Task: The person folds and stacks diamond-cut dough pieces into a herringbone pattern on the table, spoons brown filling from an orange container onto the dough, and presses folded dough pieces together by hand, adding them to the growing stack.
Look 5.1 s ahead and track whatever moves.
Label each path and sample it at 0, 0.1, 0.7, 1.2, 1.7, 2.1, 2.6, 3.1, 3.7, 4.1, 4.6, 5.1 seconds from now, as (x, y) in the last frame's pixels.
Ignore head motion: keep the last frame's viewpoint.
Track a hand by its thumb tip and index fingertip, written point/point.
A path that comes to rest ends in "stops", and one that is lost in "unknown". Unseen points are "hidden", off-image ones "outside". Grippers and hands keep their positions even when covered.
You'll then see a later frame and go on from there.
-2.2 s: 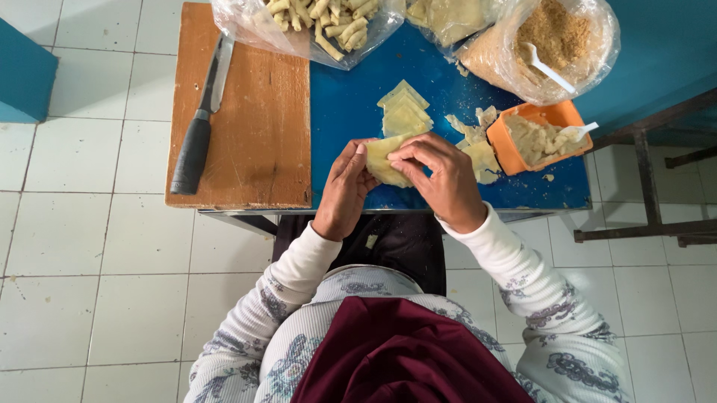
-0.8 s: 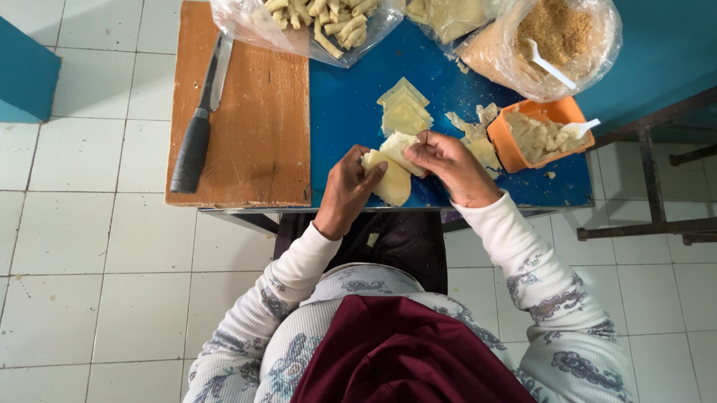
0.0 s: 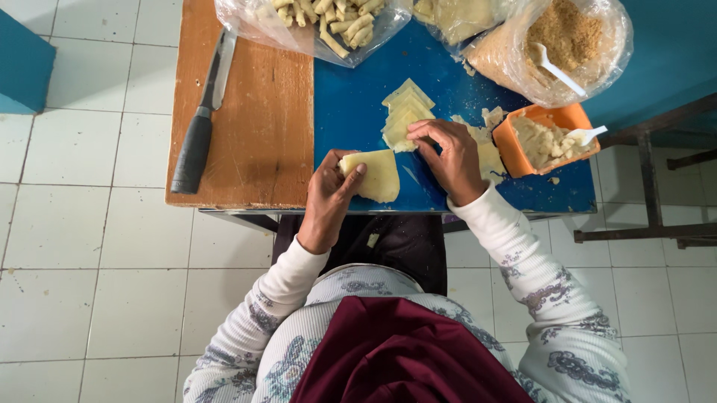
stack of thin dough sheets: (373, 175) (372, 174) (384, 161) (391, 168) (374, 174) (370, 171) (381, 163) (389, 164) (398, 176) (398, 167) (386, 180) (386, 178)
single thin dough sheet: hidden hidden hidden hidden (439, 105) (407, 137) stops
single thin dough sheet: hidden hidden hidden hidden hidden hidden hidden hidden hidden hidden (412, 163) (399, 175)
left hand: (362, 165)/(361, 159) (361, 163)/(360, 158) (353, 151)/(376, 147) (368, 156)/(380, 152) (360, 163)/(364, 157) (341, 163)/(356, 157) (346, 153)/(372, 144) (357, 154)/(386, 145) (364, 160)/(394, 155) (366, 158)/(397, 149) (384, 172)/(387, 157) (393, 176)/(389, 153)
right hand: (415, 140)/(413, 135) (416, 143)/(414, 136) (381, 184)/(385, 161) (395, 170)/(395, 164) (450, 102)/(450, 102) (415, 151)/(414, 146) (410, 163)/(408, 149) (406, 159)/(414, 142) (432, 146)/(431, 148) (397, 185)/(405, 172) (425, 153)/(418, 158) (408, 173)/(400, 160)

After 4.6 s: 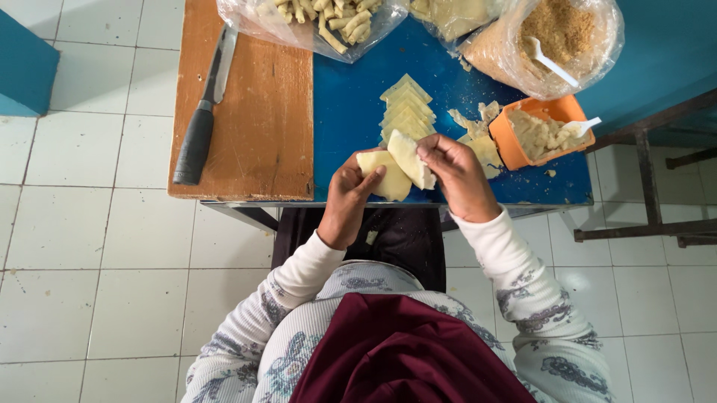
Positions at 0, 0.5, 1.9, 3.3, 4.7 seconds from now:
stack of thin dough sheets: (385, 176) (385, 174) (371, 174) (376, 160) (364, 170)
single thin dough sheet: (410, 159) (398, 170) (404, 145) (411, 141) hidden
left hand: (383, 167)/(386, 153) (392, 171)/(388, 148) (365, 168)/(367, 154) (339, 151)/(364, 134) (350, 166)/(351, 139)
right hand: (423, 149)/(416, 154) (407, 167)/(399, 155) (418, 166)/(408, 148) (414, 168)/(413, 149) (420, 162)/(415, 157)

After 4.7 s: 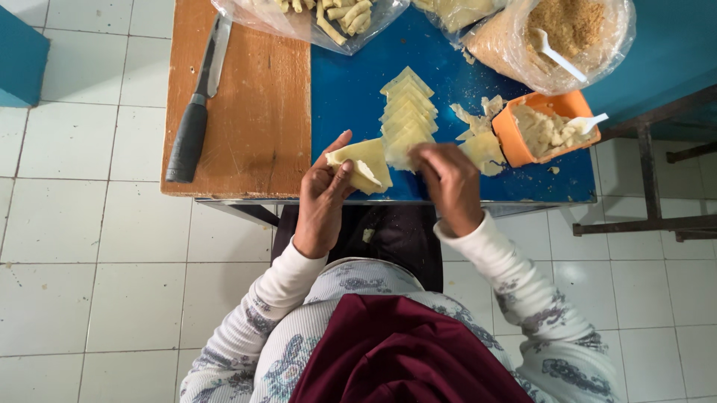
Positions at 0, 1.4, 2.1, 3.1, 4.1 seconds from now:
stack of thin dough sheets: (363, 166) (385, 175) (390, 165) (387, 177) (361, 163)
left hand: (349, 161)/(350, 133) (396, 171)/(385, 144) (385, 165)/(388, 129) (384, 172)/(381, 137) (330, 156)/(343, 132)
right hand: (420, 157)/(415, 153) (419, 154)/(411, 153) (400, 181)/(404, 160) (405, 169)/(403, 168) (410, 183)/(402, 171)

